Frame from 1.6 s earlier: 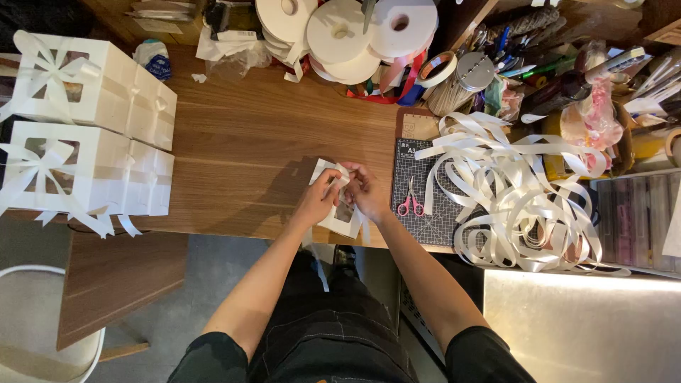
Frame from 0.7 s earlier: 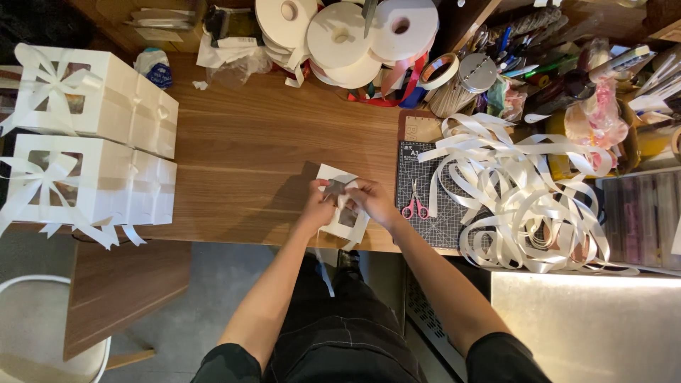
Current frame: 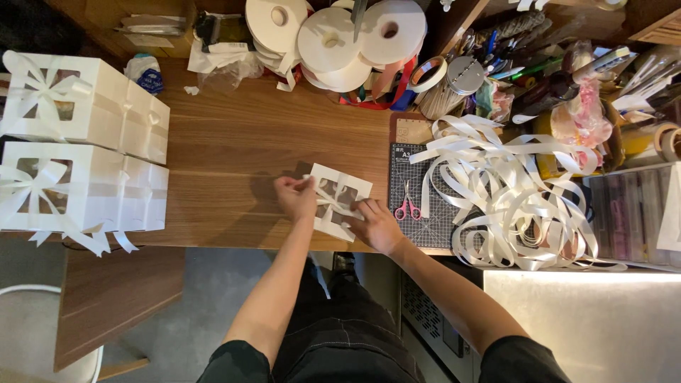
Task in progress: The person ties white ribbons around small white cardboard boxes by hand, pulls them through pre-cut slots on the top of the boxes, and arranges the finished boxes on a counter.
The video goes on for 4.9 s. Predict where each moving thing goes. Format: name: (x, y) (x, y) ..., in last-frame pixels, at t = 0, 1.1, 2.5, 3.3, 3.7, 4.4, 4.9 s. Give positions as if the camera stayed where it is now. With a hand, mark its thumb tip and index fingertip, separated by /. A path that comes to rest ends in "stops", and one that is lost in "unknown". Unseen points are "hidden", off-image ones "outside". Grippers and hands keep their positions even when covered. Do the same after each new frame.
white satin ribbon: (333, 202) (332, 193) (346, 202) (340, 204) (344, 204) (347, 201) (347, 199)
left hand: (312, 177)/(293, 179) (314, 177)/(313, 166) (345, 203)/(338, 203) (332, 197)/(324, 186) (328, 193)/(326, 186) (331, 201)/(327, 188) (328, 192)/(323, 187)
right hand: (351, 229)/(342, 216) (338, 198)/(344, 195) (337, 241)/(344, 242) (351, 202)/(356, 204) (367, 193)/(363, 201) (365, 185)/(364, 192) (363, 182)/(361, 188)

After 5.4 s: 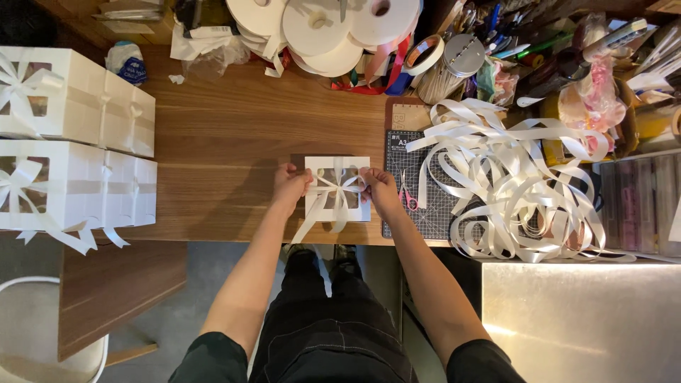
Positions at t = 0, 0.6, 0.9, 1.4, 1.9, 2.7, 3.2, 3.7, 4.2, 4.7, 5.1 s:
small white window box: (337, 189) (337, 189) (331, 188) (327, 178) stops
white satin ribbon: (338, 187) (338, 185) (333, 183) (333, 182) (331, 183) (342, 171) (315, 186) (311, 189) (346, 166) (338, 166) (330, 155)
small pink-handled scissors: (405, 194) (405, 194) (405, 194) (405, 194) (394, 201) (384, 190) (294, 209) (295, 203) (358, 163) (338, 196) (302, 209)
left hand: (311, 171)/(299, 167) (297, 174)/(285, 173) (303, 211)/(297, 215) (310, 215)/(297, 211) (317, 212)/(295, 202) (283, 204)/(282, 199) (274, 210)/(270, 207) (277, 212)/(273, 212) (294, 213)/(288, 207) (298, 220)/(296, 218) (288, 224)/(285, 221)
right hand: (364, 168)/(361, 181) (368, 161)/(363, 176) (325, 189)/(336, 178) (358, 179)/(371, 169) (386, 209)/(406, 202) (382, 202)/(399, 190) (310, 213)/(302, 186) (307, 196)/(308, 188) (359, 175)/(371, 154) (347, 203)/(346, 180) (327, 218)/(306, 186)

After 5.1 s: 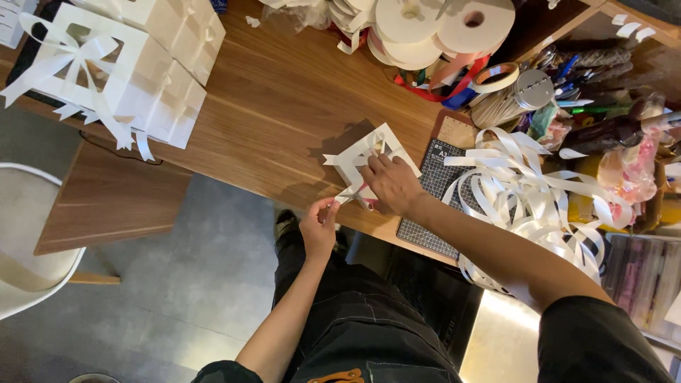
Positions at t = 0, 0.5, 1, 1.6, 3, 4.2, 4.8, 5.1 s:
small white window box: (376, 166) (376, 166) (376, 166) (376, 166) hidden (393, 184) (312, 109) (96, 5)
white satin ribbon: (372, 155) (375, 154) (371, 170) (371, 170) hidden (391, 181) (333, 109) outside
small pink-handled scissors: (362, 193) (358, 195) (449, 203) (428, 223) stops
left hand: (336, 204)/(333, 201) (340, 206)/(336, 205) (308, 180)/(306, 175) (294, 177)/(295, 181) outside (361, 185)/(358, 175) (273, 129)/(267, 115) (58, 26)/(64, 34)
right hand: (377, 209)/(368, 172) (368, 197)/(367, 182) (436, 211)/(463, 208) (369, 219)/(371, 221) outside (388, 217)/(390, 215) (323, 158)/(325, 149) (124, 49)/(138, 53)

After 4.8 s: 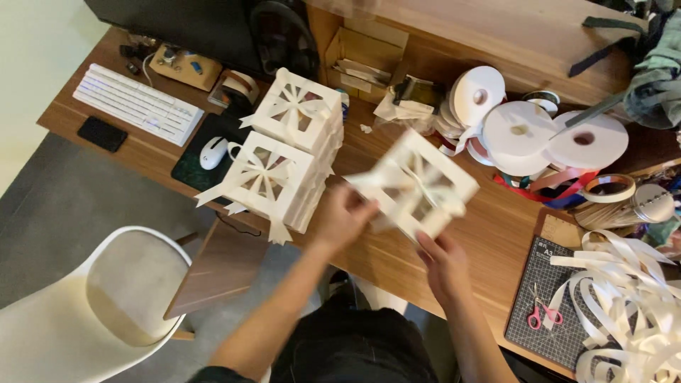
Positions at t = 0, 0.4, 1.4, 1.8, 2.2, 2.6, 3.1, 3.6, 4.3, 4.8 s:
small white window box: (417, 188) (265, 98) hidden hidden hidden hidden hidden hidden hidden hidden
white satin ribbon: (421, 185) (265, 85) hidden hidden hidden hidden hidden hidden hidden hidden
small pink-handled scissors: (542, 311) (542, 311) (542, 311) (542, 311) (513, 318) (498, 303) (497, 311) (534, 352) stops
tangled pile of white ribbons: (628, 309) (628, 309) (628, 309) (603, 337) (592, 339) (566, 323) (588, 331) (599, 355) (582, 341) (582, 341)
left hand: (374, 203)/(368, 189) (215, 108)/(215, 114) (285, 142)/(275, 127) (498, 317)/(516, 287) (521, 337)/(532, 323) (514, 321)/(525, 313) (522, 331)/(533, 321) outside (673, 320)/(674, 308) outside
right hand: (421, 236)/(419, 226) (264, 129)/(269, 131) (368, 207)/(373, 197) (562, 373)/(569, 374) outside (611, 372)/(614, 366) outside outside outside outside

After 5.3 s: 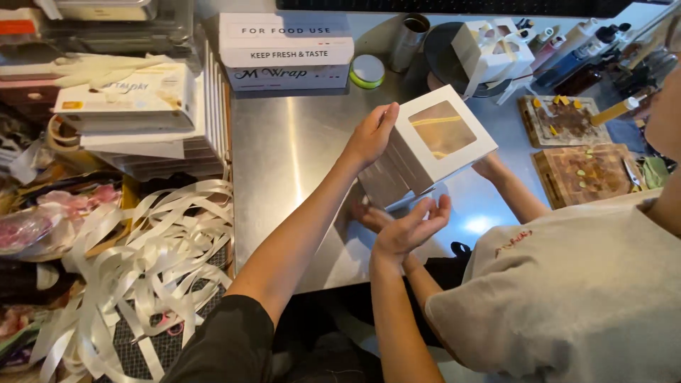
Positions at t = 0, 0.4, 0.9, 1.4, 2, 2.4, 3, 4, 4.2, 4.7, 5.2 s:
small white window box: (438, 138) (438, 135) (188, 255) outside outside outside stops
left hand: (392, 108)/(393, 112) (392, 107)/(392, 123) (133, 271)/(151, 250) outside outside outside unknown
right hand: (427, 201)/(441, 194) (452, 166)/(440, 163) (225, 284)/(241, 246) outside outside outside unknown

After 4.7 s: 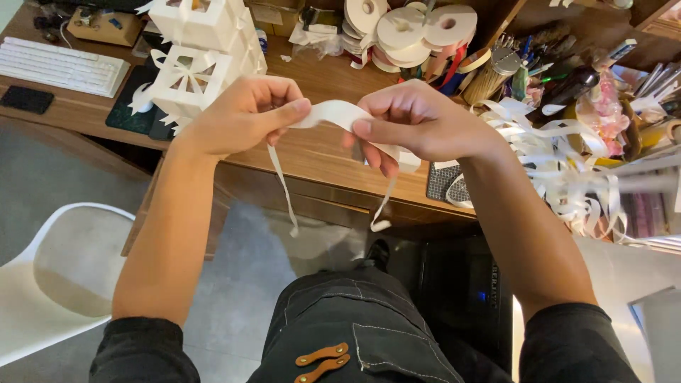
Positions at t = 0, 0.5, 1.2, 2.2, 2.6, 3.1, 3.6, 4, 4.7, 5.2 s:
small white window box: (404, 157) (404, 157) (404, 157) (404, 157) (404, 157) (404, 157) (396, 154) (394, 183) (392, 203) (390, 217)
white satin ribbon: (333, 112) (354, 117) (392, 132) (421, 127) (414, 143) (400, 151) (392, 163) (391, 190) (390, 209) (389, 223)
left hand: (308, 109)/(303, 122) (327, 130)/(310, 121) (386, 146)/(376, 110) (414, 123)/(405, 129) (404, 141)/(392, 142) (383, 146)/(372, 149) (364, 158)/(364, 164) (360, 183)/(360, 188) (354, 200)/(353, 206) (353, 214)/(353, 217)
right hand: (358, 129)/(353, 150) (382, 130)/(391, 122) (407, 151)/(426, 112) (433, 125)/(437, 139) (432, 146)/(433, 153) (424, 154)/(427, 160) (424, 165)/(421, 168) (422, 192)/(418, 196) (424, 212)/(420, 217) (423, 221)/(418, 224)

